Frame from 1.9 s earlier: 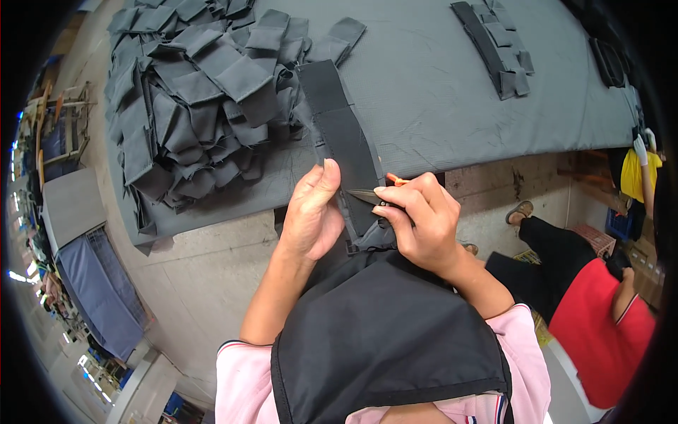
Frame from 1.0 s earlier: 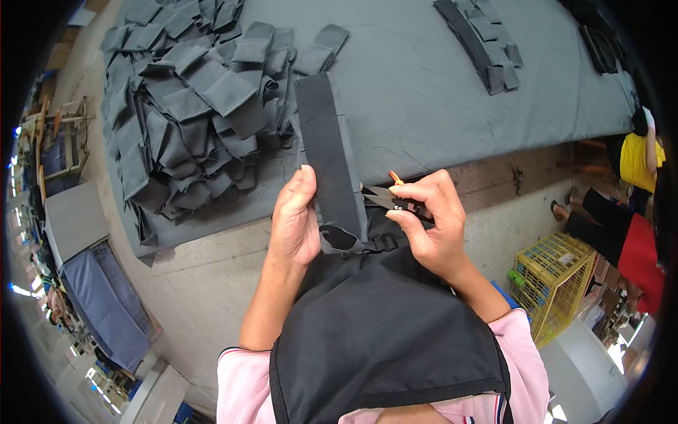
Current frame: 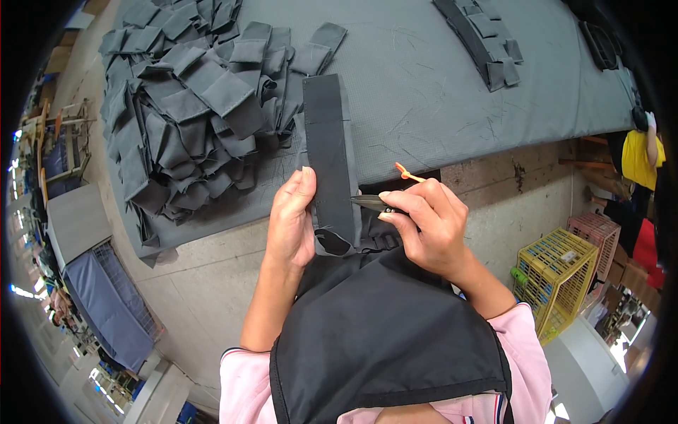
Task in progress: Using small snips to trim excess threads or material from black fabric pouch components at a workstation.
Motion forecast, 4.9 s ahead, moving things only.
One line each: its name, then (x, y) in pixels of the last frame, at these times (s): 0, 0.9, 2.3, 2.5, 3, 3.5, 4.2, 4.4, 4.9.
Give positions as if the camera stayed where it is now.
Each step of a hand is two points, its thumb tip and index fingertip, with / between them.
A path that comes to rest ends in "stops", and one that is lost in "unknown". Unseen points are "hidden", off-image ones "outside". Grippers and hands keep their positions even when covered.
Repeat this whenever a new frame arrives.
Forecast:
dark gray fabric strip with loops: (329, 164) (336, 166) (334, 181) (337, 181) (338, 181) (328, 159) (350, 154) (350, 156) (337, 143)
black thread snips with orange cord: (386, 204) (394, 209) (351, 221) (365, 228) (354, 226) (387, 208) (396, 238) (390, 226) (378, 233)
left hand: (299, 167)/(326, 169) (307, 170)/(328, 170) (336, 178)/(377, 162) (337, 178)/(380, 164) (339, 175)/(380, 163) (304, 154)/(340, 153) (331, 143)/(316, 124) (333, 146)/(313, 126) (321, 149)/(294, 124)
right hand: (389, 211)/(391, 196) (396, 215)/(396, 198) (353, 225)/(351, 208) (366, 230)/(364, 214) (354, 233)/(353, 214) (367, 221)/(369, 194) (382, 255)/(380, 229) (391, 237)/(391, 215) (381, 241)/(381, 224)

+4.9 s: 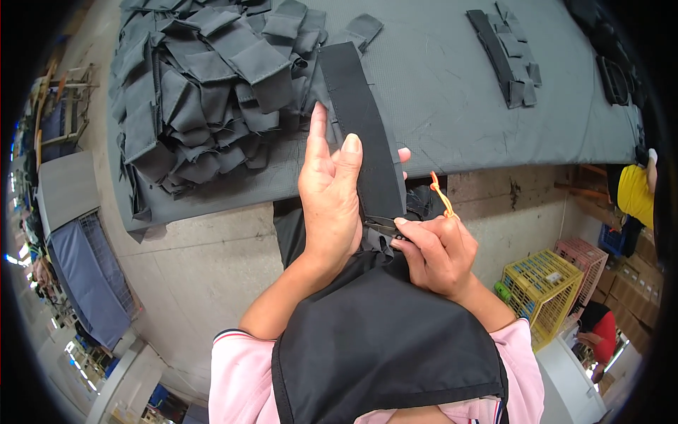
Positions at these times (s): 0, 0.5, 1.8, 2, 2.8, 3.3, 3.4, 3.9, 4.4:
dark gray fabric strip with loops: (368, 132) (369, 135) (382, 172) (379, 176) (387, 181) (372, 188) (365, 186) (360, 183) (369, 192)
black thread snips with orange cord: (396, 229) (397, 230) (436, 177) (432, 179) (415, 171) (444, 170) (443, 173) (436, 177) (426, 185)
left hand: (356, 135)/(322, 107) (355, 130)/(329, 111) (370, 171)/(379, 165) (364, 173)/(375, 166) (380, 177)/(369, 146) (366, 155)/(370, 153) (355, 145)/(363, 148) (350, 141)/(363, 142) (362, 153)/(360, 150)
right hand: (397, 238)/(402, 220) (400, 237)/(404, 221) (427, 186)/(441, 164) (426, 186)/(438, 168) (415, 178)/(421, 160) (424, 176)/(439, 154) (421, 181)/(436, 158) (418, 173)/(427, 155) (410, 191)/(420, 167)

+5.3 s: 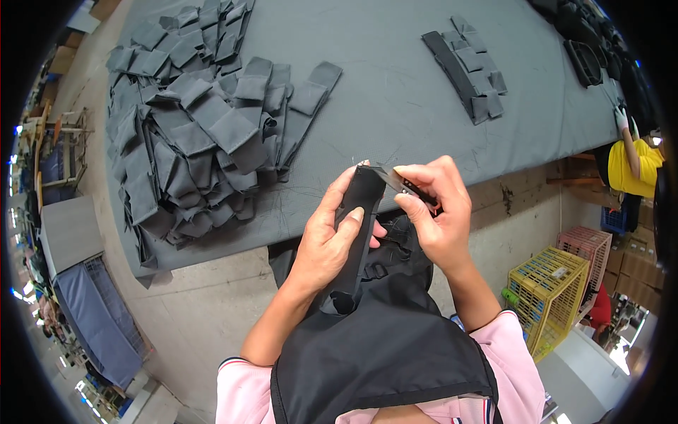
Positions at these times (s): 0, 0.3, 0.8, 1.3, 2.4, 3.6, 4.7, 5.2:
dark gray fabric strip with loops: (356, 233) (361, 228) (353, 208) (381, 200) (354, 216) (348, 225) stops
black thread snips with orange cord: (407, 188) (400, 183) (417, 201) (419, 175) (374, 205) (368, 204) (395, 214) (389, 212)
left hand: (361, 213)/(360, 167) (357, 210)/(364, 168) (336, 209)/(360, 169) (370, 216)/(370, 157) (356, 214)/(344, 187) (360, 227)/(351, 206) (353, 242)/(351, 204) (353, 238)/(351, 207)
right hand: (398, 194)/(405, 173) (404, 192)/(403, 179) (411, 208)/(419, 185) (388, 181)/(397, 179) (375, 216)/(379, 195) (360, 222)/(350, 202) (394, 221)/(397, 202) (385, 219)/(390, 200)

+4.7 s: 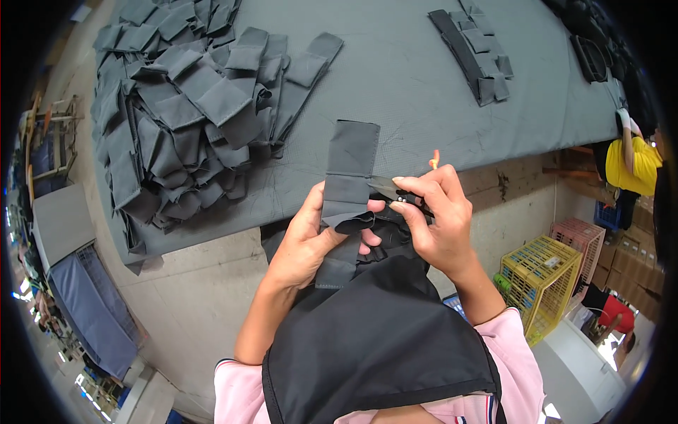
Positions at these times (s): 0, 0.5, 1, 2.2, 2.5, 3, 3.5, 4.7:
dark gray fabric strip with loops: (346, 204) (346, 203) (345, 201) (350, 201) (345, 198) (324, 188) (309, 177) (328, 175)
black thread snips with orange cord: (399, 194) (394, 192) (401, 190) (374, 180) (365, 174) (378, 213) (380, 245) (359, 250)
left hand: (354, 223)/(352, 182) (355, 219)/(352, 185) (356, 217)/(353, 178) (360, 222)/(350, 173) (347, 204)/(344, 166) (314, 188)/(321, 160) (291, 153)/(310, 136) (316, 150)/(332, 143)
right hand: (398, 202)/(403, 181) (388, 199)/(396, 178) (390, 195)/(394, 175) (371, 191)/(369, 174) (371, 179)/(368, 168) (376, 221)/(375, 202) (378, 252)/(373, 229) (365, 259)/(361, 241)

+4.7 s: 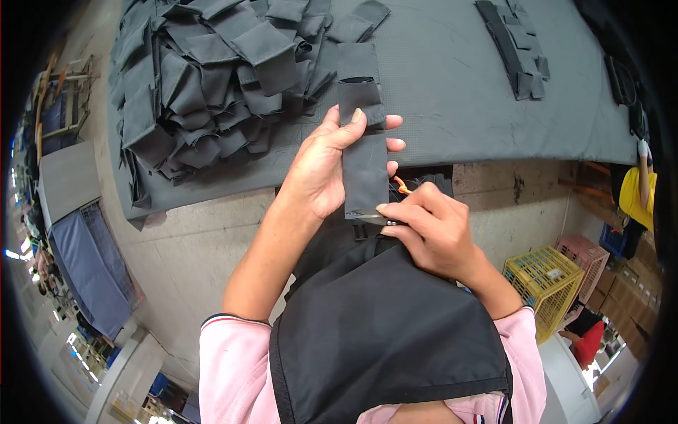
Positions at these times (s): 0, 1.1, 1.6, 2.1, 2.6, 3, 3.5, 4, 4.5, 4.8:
dark gray fabric strip with loops: (363, 138) (352, 138) (357, 123) (347, 131) (355, 140) (361, 144) (364, 145) (365, 148) (376, 176) (381, 187)
black thread snips with orange cord: (388, 220) (418, 224) (407, 197) (406, 213) (405, 193) (407, 197) (385, 203) (417, 186) (431, 110) (392, 106)
left hand: (356, 109)/(371, 106) (334, 106)/(369, 106) (348, 111)/(358, 88) (341, 95)/(345, 86) (349, 103)/(360, 98) (359, 107)/(361, 96) (359, 112)/(369, 105) (351, 115)/(372, 115) (383, 189)/(365, 152) (410, 223)/(371, 173)
right hand: (391, 232)/(392, 211) (403, 233)/(406, 210) (394, 213)/(397, 171) (390, 226)/(393, 199) (405, 205)/(407, 181) (408, 212)/(410, 189) (389, 210)/(394, 198) (406, 195)/(413, 170) (411, 109)/(406, 121) (376, 122)/(375, 129)

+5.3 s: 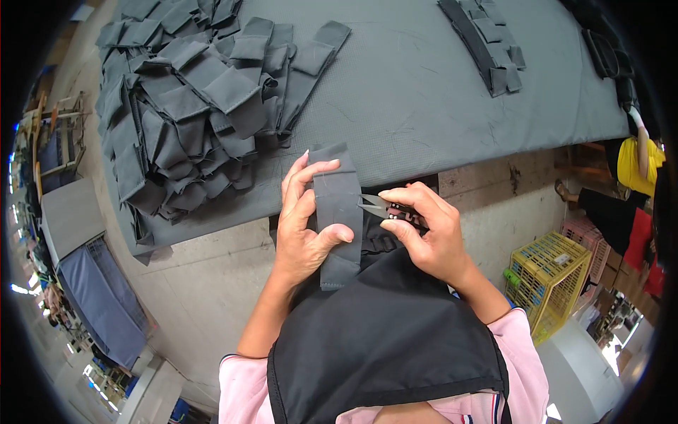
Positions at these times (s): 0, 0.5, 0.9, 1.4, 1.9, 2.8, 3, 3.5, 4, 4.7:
dark gray fabric strip with loops: (339, 214) (340, 216) (342, 216) (347, 218) (356, 207) (349, 179) (349, 173) (351, 175) (351, 176) (366, 189)
black thread snips with orange cord: (394, 211) (396, 213) (395, 210) (382, 204) (399, 180) (410, 201) (408, 174) (402, 191) (394, 190) (405, 174)
left hand: (361, 241)/(336, 197) (363, 245)/(342, 194) (363, 244)/(344, 195) (368, 246)/(351, 202) (377, 232)/(355, 181) (364, 203)/(347, 171) (354, 196)/(347, 187) (351, 184)/(346, 180) (355, 189)/(350, 184) (349, 179)/(350, 184)
right hand: (386, 217)/(387, 193) (389, 220)/(392, 197) (392, 217)/(395, 199) (382, 216)/(386, 194) (372, 193)/(375, 183) (380, 194)/(379, 192) (374, 181)/(376, 187) (397, 196)/(405, 173) (391, 196)/(394, 176) (373, 172)/(379, 165)

